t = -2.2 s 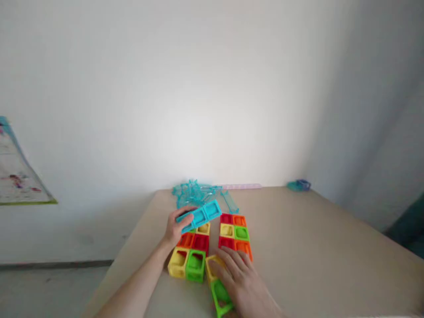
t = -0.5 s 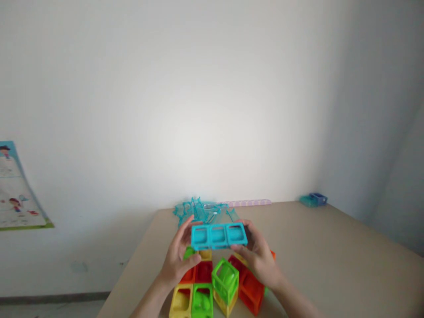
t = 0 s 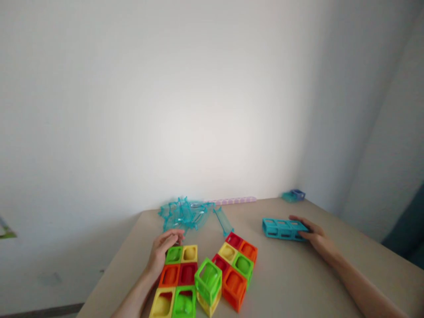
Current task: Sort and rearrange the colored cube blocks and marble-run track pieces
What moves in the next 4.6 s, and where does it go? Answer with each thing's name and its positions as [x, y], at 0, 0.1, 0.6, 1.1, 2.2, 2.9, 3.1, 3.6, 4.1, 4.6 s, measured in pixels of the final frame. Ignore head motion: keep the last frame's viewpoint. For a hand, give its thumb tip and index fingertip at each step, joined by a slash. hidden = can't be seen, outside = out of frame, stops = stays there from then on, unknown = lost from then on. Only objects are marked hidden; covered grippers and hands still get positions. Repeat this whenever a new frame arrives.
green cube block: [208, 279] [208, 279] [208, 279] [208, 279] [196, 231] [190, 230] [192, 227] [195, 229] [200, 241] [201, 249]
yellow cube block: [208, 304] [208, 304] [208, 304] [208, 304] [179, 240] [174, 236] [176, 232] [170, 232] [174, 236] [175, 240]
left hand: [177, 236]/[183, 234] [178, 237]/[184, 235] [181, 239]/[186, 239] [183, 235]/[186, 241] [177, 230]/[188, 240] [171, 226]/[179, 229] [170, 223]/[182, 230] [168, 223]/[173, 231] [174, 229]/[178, 231] [179, 236]/[182, 232]
right hand: [301, 232]/[291, 218] [300, 231]/[291, 213] [271, 230]/[264, 217] [241, 239]/[233, 239] [198, 236]/[192, 243] [191, 222]/[189, 238] [196, 217]/[191, 233] [191, 232]/[202, 233] [201, 251]/[207, 239] [196, 262]/[209, 248]

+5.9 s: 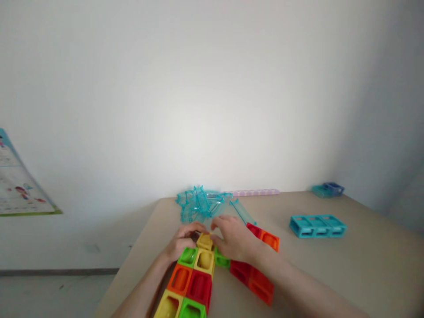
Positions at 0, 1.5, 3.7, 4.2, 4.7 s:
orange cube block: [180, 279] [190, 279] stops
cluster of green, yellow and red cubes: [192, 288] [203, 281] stops
left hand: [193, 250]/[208, 235] [194, 224]/[198, 221] [181, 224]/[181, 220] unknown
right hand: [214, 233]/[212, 230] [255, 228]/[258, 231] unknown

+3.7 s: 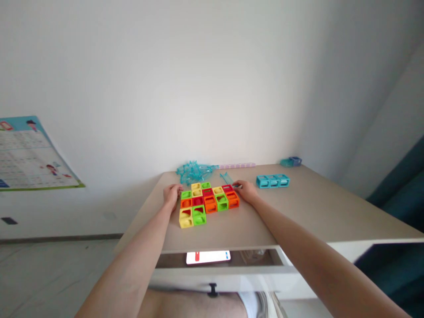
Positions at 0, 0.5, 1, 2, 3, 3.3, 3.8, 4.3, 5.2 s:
clear blue straight track piece: [228, 179] [228, 179] [228, 179] [228, 179] [228, 179] [225, 178] [222, 180] [222, 180] [219, 180]

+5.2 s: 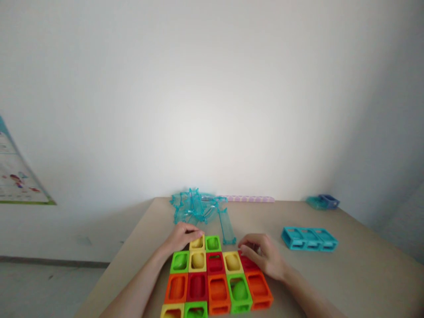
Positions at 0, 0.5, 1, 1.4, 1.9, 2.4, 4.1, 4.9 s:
orange cube block: [176, 288] [176, 288] [176, 288] [176, 288] [176, 288] [176, 288] hidden [178, 244]
left hand: [202, 234]/[203, 238] [202, 235]/[205, 238] [201, 234]/[205, 236] [213, 256]/[217, 240] [195, 233]/[202, 233] [195, 237]/[202, 233] [198, 234]/[205, 231] [189, 218]/[196, 224]
right hand: [240, 245]/[240, 252] [237, 252]/[238, 258] [237, 253]/[241, 261] [238, 254]/[244, 262] [238, 254]/[240, 260] [215, 277]/[216, 282] outside/[154, 310] [180, 255]/[176, 246]

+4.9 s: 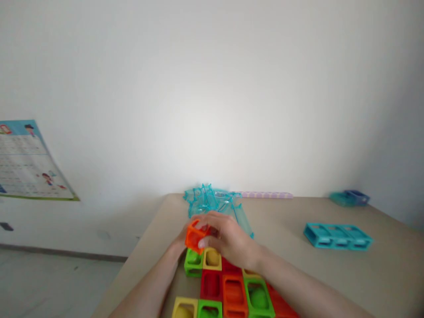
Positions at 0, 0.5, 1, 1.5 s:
orange cube block: [196, 237] [206, 229] [204, 236] [203, 236]
orange cube block: [235, 295] [235, 295] [230, 306] [236, 289]
left hand: [205, 213]/[212, 218] [210, 223]/[213, 225] [215, 230]/[217, 236] [215, 229]/[222, 232]
right hand: [199, 247]/[195, 237] [242, 317]/[245, 301] [240, 313]/[243, 299] [238, 280]/[244, 266]

